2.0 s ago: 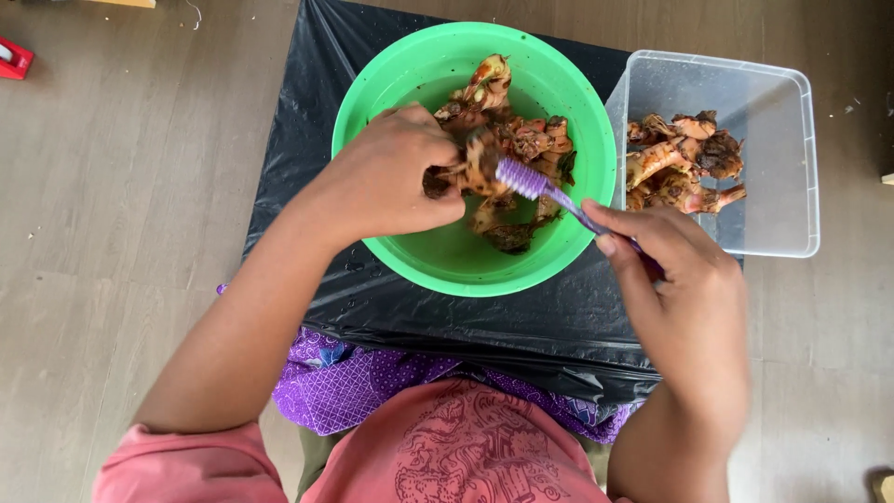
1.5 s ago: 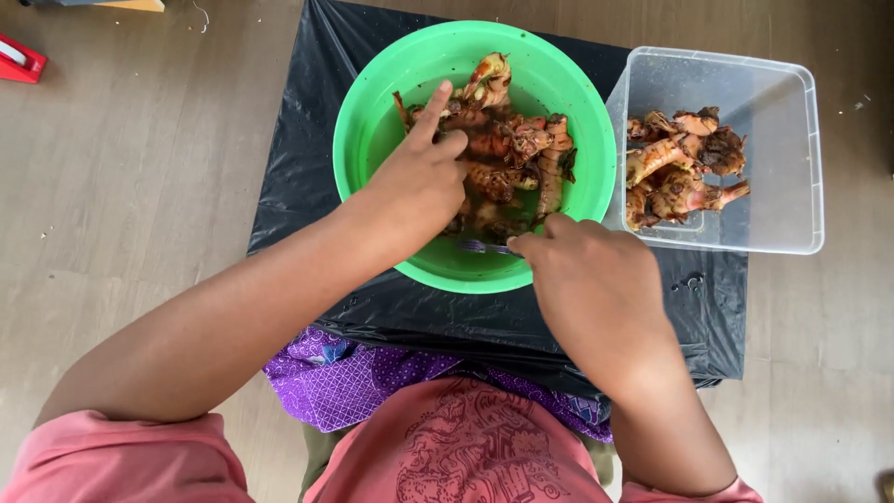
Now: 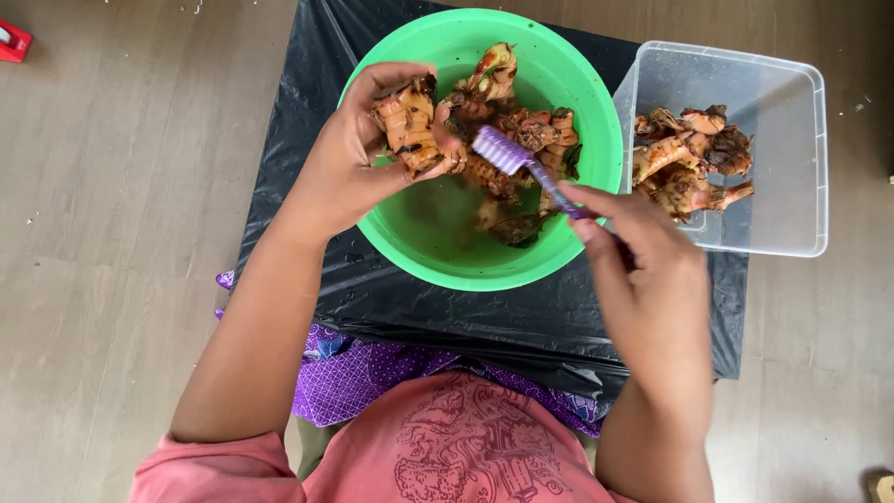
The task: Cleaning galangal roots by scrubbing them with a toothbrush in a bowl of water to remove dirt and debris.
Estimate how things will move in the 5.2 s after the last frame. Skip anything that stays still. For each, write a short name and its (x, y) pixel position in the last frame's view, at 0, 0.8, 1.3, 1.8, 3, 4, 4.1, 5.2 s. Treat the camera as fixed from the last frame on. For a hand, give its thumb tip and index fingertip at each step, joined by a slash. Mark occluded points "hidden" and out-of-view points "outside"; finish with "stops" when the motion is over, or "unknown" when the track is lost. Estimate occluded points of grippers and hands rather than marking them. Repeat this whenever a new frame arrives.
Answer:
purple toothbrush: (545, 182) (508, 182) (544, 168) (635, 174) (529, 168) (403, 31) (407, 25) (512, 226)
large knobby galangal root: (415, 129) (439, 162) (457, 158) (528, 161) (368, 123) (473, 175) (473, 174) (461, 148)
galangal root with curved yellowish stalk: (489, 77) (489, 77) (489, 77) (489, 77) (489, 77) (416, 115) (420, 119) (492, 65)
left hand: (419, 178)/(426, 77) (447, 182)/(439, 150) (461, 185)/(459, 143) (531, 176)/(551, 114) (377, 150)/(363, 45) (455, 198)/(512, 149) (455, 198)/(513, 148) (452, 165)/(498, 95)
right hand: (582, 229)/(569, 185) (542, 215)/(526, 188) (569, 209)/(562, 179) (651, 229)/(653, 194) (545, 211)/(559, 196) (414, 67)/(432, 85) (421, 68)/(438, 75) (534, 228)/(536, 227)

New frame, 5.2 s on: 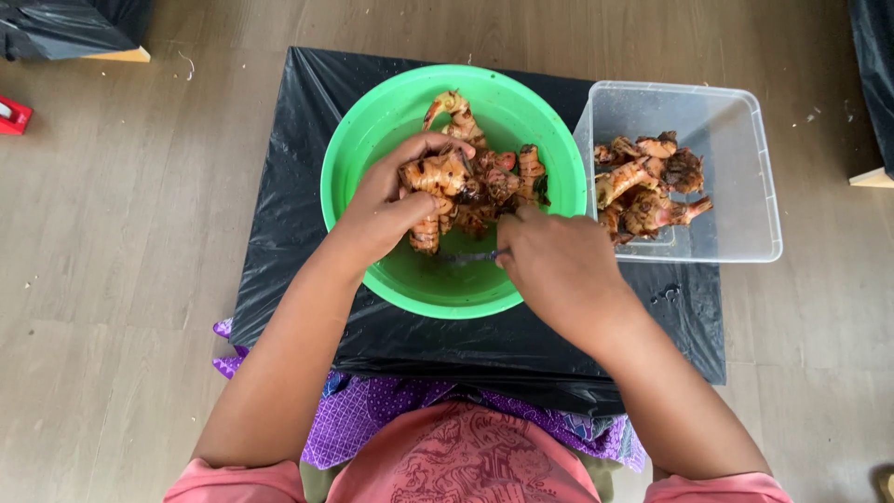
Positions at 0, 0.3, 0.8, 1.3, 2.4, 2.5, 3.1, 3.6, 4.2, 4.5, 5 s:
purple toothbrush: (489, 256) (487, 255) (451, 236) (449, 223) (553, 203) (553, 204) (513, 195) (490, 214) (532, 186) (512, 219) (537, 177)
large knobby galangal root: (434, 190) (434, 187) (357, 157) (351, 166) (441, 175) (443, 175) (461, 188) (463, 191) (469, 192) (463, 183) (448, 195)
left hand: (427, 205)/(464, 142) (423, 205)/(448, 144) (354, 174)/(352, 110) (351, 184)/(335, 131) (435, 195)/(449, 128) (448, 194)/(451, 129) (476, 197)/(467, 132) (475, 202)/(471, 137) (481, 200)/(473, 136) (471, 188)/(464, 110) (473, 173)/(474, 129)
right hand: (509, 256)/(511, 255) (503, 251)/(507, 256) (457, 202)/(457, 220) (453, 192)/(452, 186) (582, 226)/(577, 199) (581, 232)/(579, 197) (531, 219)/(531, 206) (518, 233)/(517, 220) (551, 214)/(552, 200) (528, 241)/(528, 228) (558, 193)/(556, 187)

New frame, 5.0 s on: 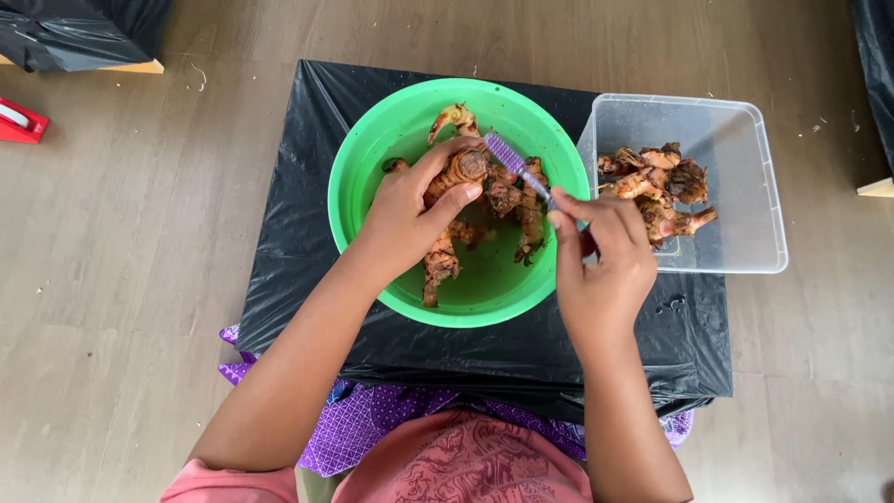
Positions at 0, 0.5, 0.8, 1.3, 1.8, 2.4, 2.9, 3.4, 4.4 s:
purple toothbrush: (538, 187) (517, 199) (529, 194) (503, 267) (537, 214) (559, 188) (533, 212) (485, 222) (525, 207)
large knobby galangal root: (450, 204) (448, 206) (451, 201) (453, 190) (460, 204) (466, 197) (446, 189) (422, 198) (451, 204)
left hand: (474, 182)/(476, 140) (482, 188)/(483, 139) (483, 190)/(484, 138) (476, 197)/(484, 134) (481, 215)/(500, 161) (465, 221)/(487, 134) (458, 205)/(443, 106) (399, 202)/(434, 144) (440, 191)/(480, 152)
right hand: (558, 203)/(557, 197) (540, 214)/(538, 208) (550, 208)/(549, 201) (523, 262)/(522, 273) (568, 233)/(564, 210) (573, 214)/(578, 192) (560, 244)/(547, 220) (510, 237)/(503, 225) (543, 226)/(541, 216)

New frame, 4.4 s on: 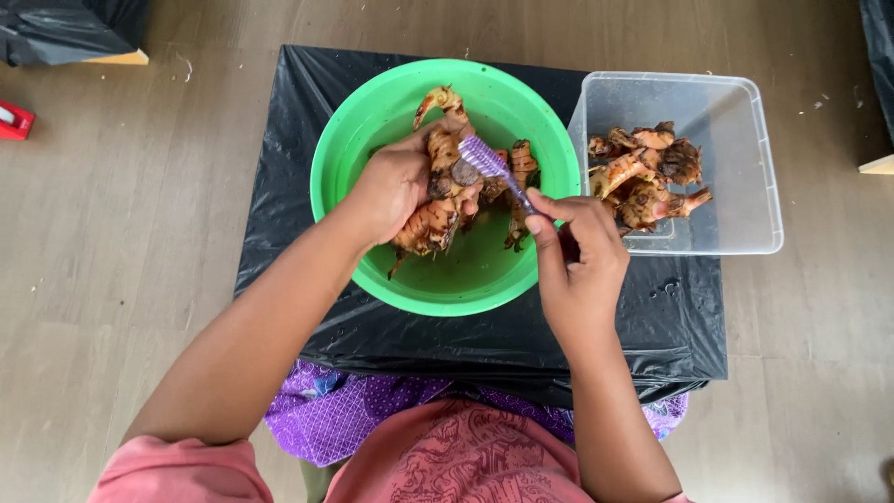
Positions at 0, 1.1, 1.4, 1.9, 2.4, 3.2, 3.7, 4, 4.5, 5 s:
purple toothbrush: (517, 191) (511, 249) (551, 190) (489, 199) (520, 173) (512, 184) (495, 203) (481, 206) (487, 209) (485, 194)
large knobby galangal root: (441, 190) (434, 179) (431, 178) (428, 195) (432, 186) (431, 184) (430, 178) (429, 177) (427, 178) (429, 185)
left hand: (430, 177)/(470, 136) (418, 185)/(462, 141) (415, 169)/(446, 129) (406, 185)/(450, 137) (410, 181)/(453, 137) (417, 176)/(453, 129) (421, 174)/(432, 145) (411, 171)/(439, 135) (409, 180)/(416, 154) (417, 181)/(447, 121)
right hand: (536, 211)/(534, 200) (532, 249)/(521, 251) (575, 225)/(572, 190) (511, 215)/(503, 200) (537, 190)/(533, 174) (533, 202)/(529, 186) (521, 203)/(515, 198) (511, 207)/(502, 205) (509, 212)/(505, 208) (506, 214)/(499, 199)

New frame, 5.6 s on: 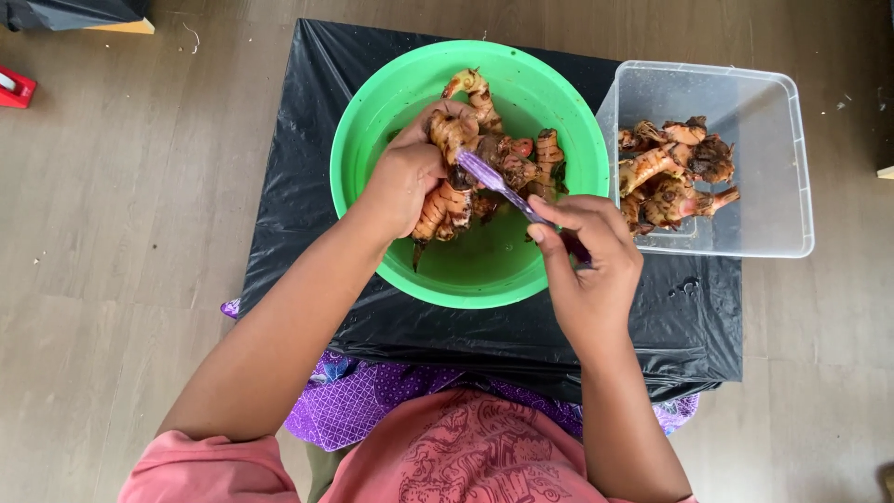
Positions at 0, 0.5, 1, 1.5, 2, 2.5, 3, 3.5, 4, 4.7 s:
purple toothbrush: (520, 203) (551, 219) (564, 198) (551, 211) (532, 209) (591, 206) (561, 209) (542, 204) (559, 191) (534, 209)
large knobby galangal root: (448, 176) (480, 183) (488, 183) (485, 196) (485, 199) (468, 192) (463, 194) (462, 197) stops
left hand: (435, 171)/(467, 120) (458, 167)/(520, 114) (487, 91)/(507, 118) (501, 118)/(513, 146) (503, 128)/(525, 125) (472, 102)/(494, 132) (473, 109)/(491, 138) (475, 116)/(490, 145) (479, 122)/(499, 143) (486, 129)/(511, 151)
right hand: (536, 220)/(537, 201) (565, 231)/(570, 214) (577, 215)/(584, 198) (583, 223)/(580, 205) (572, 215)/(562, 206) (620, 224)/(623, 194) (583, 234)/(586, 211) (568, 218)/(571, 197) (581, 209)/(577, 193) (558, 224)/(557, 207)

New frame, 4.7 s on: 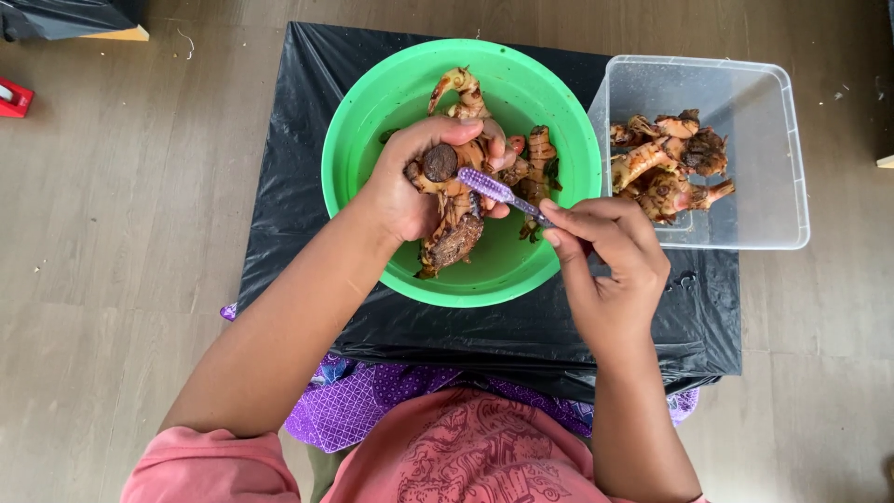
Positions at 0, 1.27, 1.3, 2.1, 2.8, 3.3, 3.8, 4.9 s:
purple toothbrush: (524, 205) (493, 252) (494, 254) (507, 257) (487, 260) (516, 209) (513, 199) (522, 217)
large knobby galangal root: (451, 200) (440, 178) (439, 177) (440, 181) stops
left hand: (472, 125)/(499, 147) (433, 96)/(453, 117) (432, 96)/(451, 118) (431, 102)/(451, 122) (431, 99)/(450, 120) (436, 99)/(453, 122) (435, 98)/(453, 125) (441, 101)/(460, 128)
right hand: (548, 219)/(547, 202) (520, 268)/(515, 248) (520, 274)/(515, 252) (537, 275)/(532, 254) (520, 272)/(510, 253) (538, 231)/(543, 214) (532, 225)/(534, 207) (549, 235)/(553, 220)

